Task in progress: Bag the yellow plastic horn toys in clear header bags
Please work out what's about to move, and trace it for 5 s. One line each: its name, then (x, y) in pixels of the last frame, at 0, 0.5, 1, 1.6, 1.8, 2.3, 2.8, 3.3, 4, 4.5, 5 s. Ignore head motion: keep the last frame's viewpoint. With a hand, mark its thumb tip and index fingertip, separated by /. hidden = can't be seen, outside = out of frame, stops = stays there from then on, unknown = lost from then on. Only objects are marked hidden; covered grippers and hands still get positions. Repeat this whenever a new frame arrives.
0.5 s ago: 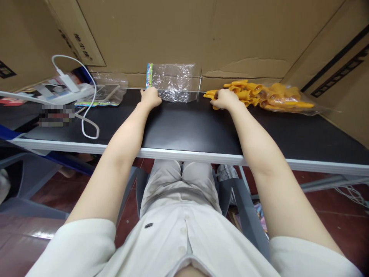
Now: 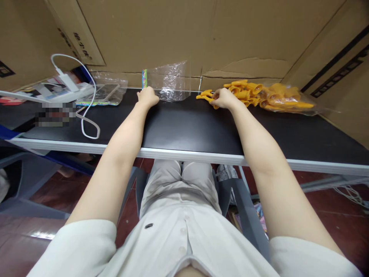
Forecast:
clear bag with colorful header: (167, 82) (164, 79) (164, 79) (164, 81) (164, 83) (163, 86) (164, 88) (160, 85) (164, 91) (171, 95) (183, 100)
yellow plastic horn toy: (208, 97) (208, 95) (219, 85) (196, 82) (190, 92) (195, 85) (192, 100) (191, 104) (192, 102) (186, 104) (186, 101)
left hand: (157, 102)/(155, 95) (158, 103)/(158, 100) (159, 103)/(158, 100) (159, 98)/(154, 97) (157, 99)/(152, 96) (165, 100)/(155, 93) (160, 107)/(161, 101) (174, 105)/(173, 104) (185, 103)/(188, 102) (152, 94)/(145, 88) unknown
right hand: (212, 104)/(210, 99) (211, 102)/(211, 102) (222, 83)/(222, 84) (198, 84)/(200, 82) (191, 96)/(195, 91) (193, 89)/(198, 83) (192, 106)/(195, 99) (191, 110)/(196, 106) (190, 107)/(192, 103) (189, 111)/(192, 107) (190, 107)/(194, 105)

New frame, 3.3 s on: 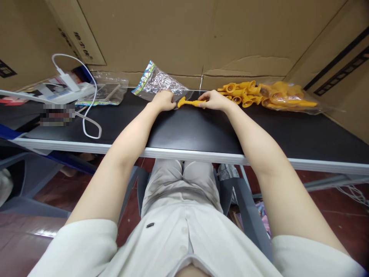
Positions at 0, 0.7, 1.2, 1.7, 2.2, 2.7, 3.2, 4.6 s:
clear bag with colorful header: (160, 85) (165, 90) (172, 94) (184, 99) (184, 100) (183, 100) (184, 101) (176, 99)
yellow plastic horn toy: (192, 103) (193, 101) (187, 103) (187, 100) (179, 102) (176, 103) (176, 104) (164, 103)
yellow plastic horn toy: hidden hidden hidden hidden (219, 97) (219, 97) (219, 97) (209, 89)
left hand: (174, 105)/(174, 103) (186, 102)/(189, 102) (153, 93)/(146, 88) unknown
right hand: (192, 109)/(198, 105) (191, 106)/(193, 103) (190, 110)/(193, 107) (191, 107)/(196, 104) (187, 108)/(189, 103) (182, 111)/(184, 102) (185, 111)/(184, 103) (208, 94)/(211, 90)

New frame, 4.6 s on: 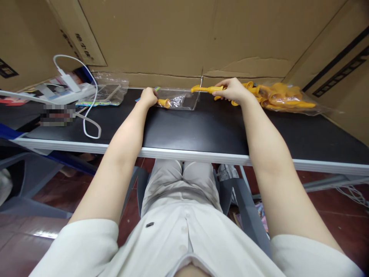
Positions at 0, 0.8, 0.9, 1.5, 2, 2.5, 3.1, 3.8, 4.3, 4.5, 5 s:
clear bag with colorful header: (176, 99) (181, 102) (183, 102) (188, 105) (189, 104) (187, 103) (184, 103) (177, 103) stops
yellow plastic horn toy: (164, 103) (169, 105) (170, 106) (180, 110) (181, 108) (180, 108) (171, 109) (167, 109) stops
yellow plastic horn toy: (209, 90) (194, 101) (193, 101) (187, 99) (186, 97) (184, 97) (176, 97) stops
yellow plastic horn toy: hidden hidden hidden hidden hidden hidden hidden (229, 90) (229, 73) (222, 77) (201, 101)
left hand: (156, 101)/(160, 97) (161, 104)/(167, 96) (162, 104)/(168, 97) (176, 107)/(181, 99) (173, 105)/(175, 101) (172, 105)/(174, 100) (163, 106)/(165, 103) (168, 98)/(170, 97) stops
right hand: (208, 95)/(211, 91) (198, 107)/(200, 100) (197, 107)/(198, 101) (189, 102)/(196, 104) (193, 105)/(194, 102) (187, 111)/(187, 103) (208, 93)/(206, 93) (224, 92)/(224, 88) (222, 78)/(225, 68) (215, 81)/(217, 72) (200, 102)/(198, 94)

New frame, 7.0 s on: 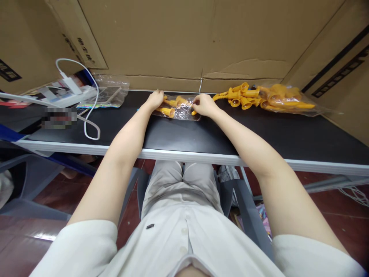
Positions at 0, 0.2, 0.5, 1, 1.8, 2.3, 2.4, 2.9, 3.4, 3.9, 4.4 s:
clear bag with colorful header: (176, 107) (176, 107) (178, 107) (180, 107) (182, 106) (181, 106) (181, 106) (182, 106) (185, 106) (184, 104) (174, 100)
yellow plastic horn toy: (165, 112) (166, 111) (167, 111) (171, 113) (175, 112) (173, 111) (173, 111) (173, 111) (177, 112) (176, 110) (167, 106)
yellow plastic horn toy: (184, 103) (182, 102) (179, 102) (179, 102) (181, 100) (181, 100) (181, 100) (181, 100) (183, 100) (183, 100) (172, 97)
left hand: (161, 91)/(162, 94) (161, 90)/(163, 94) (163, 90)/(166, 93) (164, 89)/(171, 91) (165, 87)/(169, 96) (164, 87)/(168, 97) (163, 87)/(168, 98) (165, 89)/(167, 99) (178, 100)/(178, 96) (174, 99)/(172, 95) (163, 96)/(160, 93)
right hand: (192, 107)/(191, 105) (192, 110)/(187, 105) (193, 110)/(189, 104) (183, 113)/(181, 103) (183, 115)/(183, 115) (181, 113)/(181, 113) (180, 113)/(181, 113) (180, 113)/(180, 113) (183, 112)/(183, 114) (200, 96)/(201, 96) (227, 99)/(225, 96)

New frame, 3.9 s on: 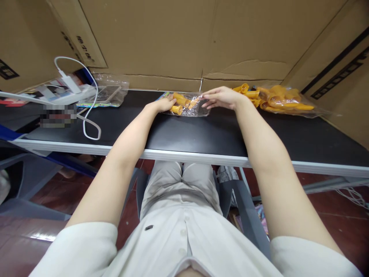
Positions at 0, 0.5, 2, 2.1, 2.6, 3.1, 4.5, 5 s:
clear bag with colorful header: (184, 105) (174, 100) (174, 101) (174, 100) (174, 101) hidden (180, 103) (182, 104)
yellow plastic horn toy: (176, 110) (167, 106) (166, 106) (166, 106) (166, 106) hidden (174, 109) hidden
yellow plastic horn toy: (183, 100) (173, 97) (172, 97) (172, 97) (173, 98) hidden hidden hidden
yellow plastic horn toy: (224, 96) (223, 96) (207, 83) (205, 87) (197, 97) (190, 99) (180, 102) (182, 103)
left hand: (175, 99)/(172, 95) (164, 96)/(161, 93) (164, 96)/(162, 93) stops
right hand: (200, 96)/(201, 96) (228, 100)/(226, 96) (203, 87)/(205, 87) (202, 89)/(205, 89) (202, 80)/(203, 94) (197, 93)/(197, 99) (187, 112)/(195, 113) (186, 113)/(195, 113)

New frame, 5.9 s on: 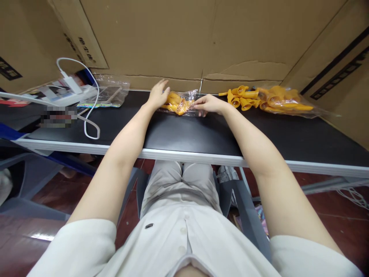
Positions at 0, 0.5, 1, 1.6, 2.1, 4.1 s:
yellow plastic horn toy: (230, 92) (230, 92) (230, 92) (229, 94) (224, 94) (190, 110)
left hand: (174, 89)/(172, 84) (171, 95)/(169, 94) (169, 95)/(169, 94) (170, 96)/(169, 95) (171, 97)/(171, 95) (178, 92)/(178, 90)
right hand: (191, 109)/(192, 108) (220, 104)/(220, 104) (219, 104)/(218, 104) (224, 100)/(222, 92) (222, 93)/(224, 87) (191, 109)/(191, 102)

